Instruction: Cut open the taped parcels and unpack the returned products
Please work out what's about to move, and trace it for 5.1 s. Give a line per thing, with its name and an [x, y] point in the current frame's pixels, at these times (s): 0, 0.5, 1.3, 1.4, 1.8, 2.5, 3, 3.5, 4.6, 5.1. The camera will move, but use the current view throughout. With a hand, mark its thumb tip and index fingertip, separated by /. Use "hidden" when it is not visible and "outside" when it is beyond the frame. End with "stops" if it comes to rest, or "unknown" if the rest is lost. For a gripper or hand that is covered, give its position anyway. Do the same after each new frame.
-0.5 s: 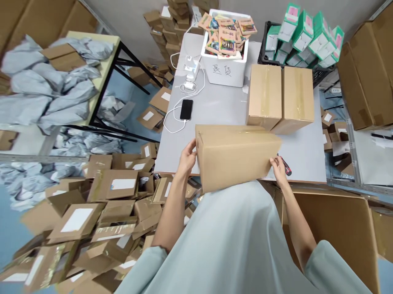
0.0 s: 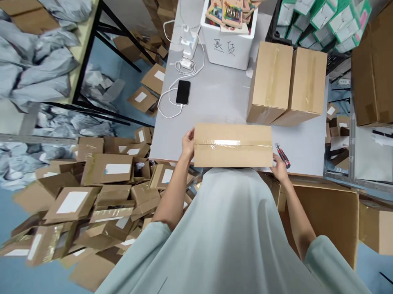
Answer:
long taped cardboard box: [233, 146] [233, 145] [219, 137] [216, 138] [214, 139] [215, 139] [240, 145] [241, 148] [231, 149] [232, 138]
red and black utility knife: [283, 155] [282, 151] [209, 140] [205, 139] [202, 141] [190, 137] [209, 140] [287, 151] [280, 147] [266, 134]
left hand: [201, 133]/[199, 129] [199, 146]/[191, 134] [201, 148]/[202, 133] [201, 149]/[203, 133] [205, 152]/[205, 135] [201, 150]/[204, 134] [213, 151]/[212, 135] [221, 153]/[214, 135] [192, 147]/[185, 134] [199, 142]/[197, 131]
right hand: [269, 162]/[270, 156] [280, 153]/[282, 151] [224, 145]/[219, 140] [221, 144]/[214, 140] [215, 143]/[211, 142] [207, 145]/[201, 143] [222, 145]/[217, 148] [297, 154]/[284, 154] [272, 150]/[273, 154] [261, 141]/[267, 141]

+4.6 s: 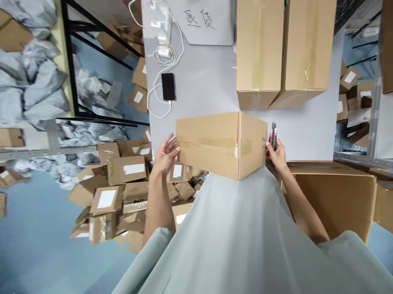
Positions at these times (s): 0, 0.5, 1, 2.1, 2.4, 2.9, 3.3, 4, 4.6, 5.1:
long taped cardboard box: [222, 145] [221, 132] [208, 142] [156, 142] [162, 142] [163, 142] [181, 141] [187, 137] stops
red and black utility knife: [273, 139] [256, 130] [225, 133] [150, 164] [150, 156] [143, 183] [246, 149] [240, 147] [235, 142] [229, 133]
left hand: [181, 148]/[173, 133] [192, 139]/[189, 127] [185, 135]/[185, 122] [135, 131]/[147, 114] [144, 131]/[147, 113] [146, 131]/[145, 115] [145, 130]/[143, 114] [225, 114]/[227, 99] [225, 110]/[231, 97] [226, 111]/[231, 97]
right hand: [266, 141]/[269, 144] [246, 138]/[256, 135] [219, 138]/[229, 125] [148, 183]/[153, 160] [149, 180]/[156, 156] [138, 202]/[149, 175] [238, 155]/[255, 144] [238, 154]/[242, 139] [237, 152]/[237, 136] [234, 157]/[231, 134]

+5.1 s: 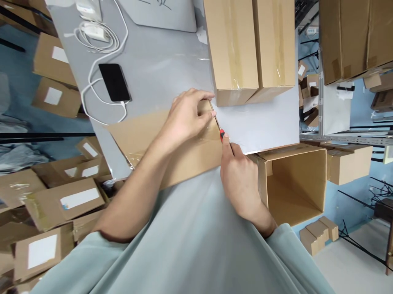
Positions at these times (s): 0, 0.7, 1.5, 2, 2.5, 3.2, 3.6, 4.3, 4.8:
long taped cardboard box: [171, 145] [176, 145] [170, 148] [147, 155] [212, 134] [185, 140] [185, 140] [187, 141] [197, 140]
red and black utility knife: [222, 136] [227, 156] [241, 132] [215, 134] [254, 129] [189, 152] [186, 148] [171, 149] [185, 145]
left hand: [213, 113]/[217, 98] [218, 118]/[222, 104] [133, 147]/[114, 135] [53, 164]/[68, 159] [174, 134]/[183, 139] [169, 161]/[165, 139] [172, 161]/[169, 138] [168, 162]/[168, 139] [166, 160]/[166, 139]
right hand: [232, 158]/[224, 136] [231, 179]/[225, 154] [234, 136]/[238, 138] [208, 139]/[214, 141] [246, 136]/[254, 140] [184, 157]/[202, 150] [182, 153]/[200, 146] [173, 150]/[186, 146] [195, 144]/[200, 142]

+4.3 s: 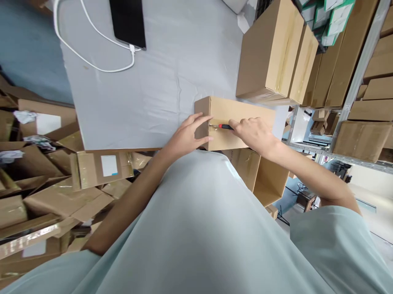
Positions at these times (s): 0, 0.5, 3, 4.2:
red and black utility knife: [224, 127] [232, 126] [272, 120] [228, 149]
right hand: [234, 128]/[236, 127] [245, 127]/[241, 126] [270, 124]/[271, 114] [230, 163]/[228, 141]

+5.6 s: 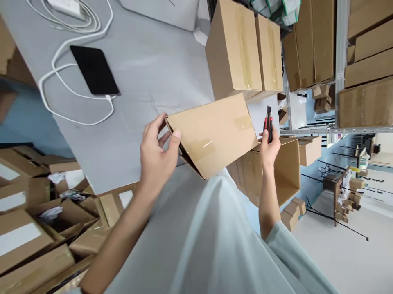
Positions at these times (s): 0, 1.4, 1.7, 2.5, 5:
red and black utility knife: [268, 125] [254, 143] [253, 146] [247, 141] hidden
left hand: [181, 131]/[170, 112] [245, 114]/[244, 111] [242, 114]/[244, 110] [243, 113]/[243, 111] [165, 119]/[166, 123]
right hand: [267, 133]/[270, 125] [258, 152]/[254, 140] [256, 154]/[254, 142] [251, 157]/[251, 138] unknown

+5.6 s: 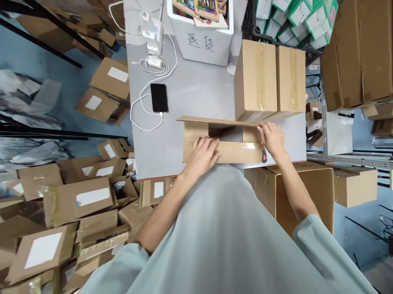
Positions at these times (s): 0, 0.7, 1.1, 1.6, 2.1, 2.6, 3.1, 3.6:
long taped cardboard box: [222, 141] [223, 144] [224, 146] [224, 145] [221, 146] [226, 145] [235, 141] [233, 141]
product wrapped in white paper: [232, 135] [232, 135] [232, 135] [232, 135] [232, 135] [232, 135] [248, 138] [239, 144]
left hand: [219, 152]/[220, 141] [204, 179]/[219, 172] [221, 163]/[225, 162] [214, 173]/[223, 178] [219, 167]/[223, 171] [232, 167]/[230, 165] [247, 149]/[247, 153] [234, 148]/[235, 151]
right hand: [258, 128]/[257, 125] [253, 113]/[252, 116] [239, 129]/[240, 127] [234, 117]/[252, 115] [240, 154]/[238, 156] [266, 152]/[263, 156] [265, 150]/[258, 151] [263, 149]/[256, 151]

